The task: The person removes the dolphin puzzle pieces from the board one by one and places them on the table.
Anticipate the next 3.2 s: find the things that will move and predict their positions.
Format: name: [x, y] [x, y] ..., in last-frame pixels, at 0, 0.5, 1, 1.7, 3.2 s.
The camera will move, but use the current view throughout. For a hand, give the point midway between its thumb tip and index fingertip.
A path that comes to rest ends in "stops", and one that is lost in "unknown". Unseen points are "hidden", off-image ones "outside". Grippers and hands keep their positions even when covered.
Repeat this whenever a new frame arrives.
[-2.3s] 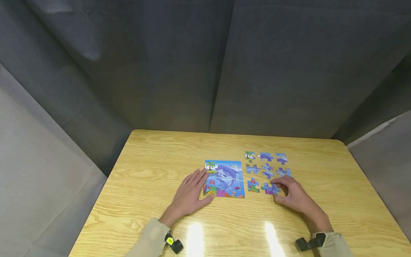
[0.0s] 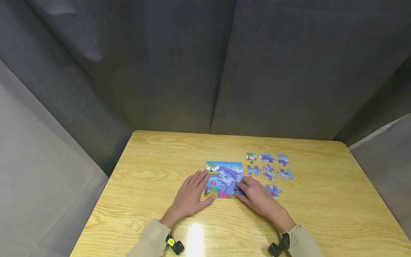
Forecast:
blue corner puzzle piece with red fish: [238, 191] [236, 192] [233, 194] [240, 194] [287, 190]
right hand: [240, 189] [239, 191] [238, 195] [248, 194] [292, 190]

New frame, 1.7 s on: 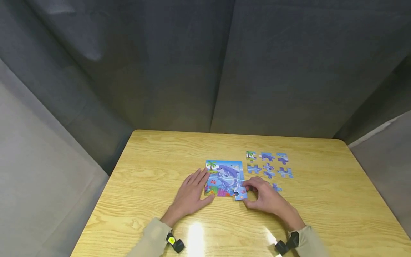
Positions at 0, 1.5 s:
blue corner puzzle piece with red fish: [240, 193] [286, 188]
right hand: [248, 192] [291, 188]

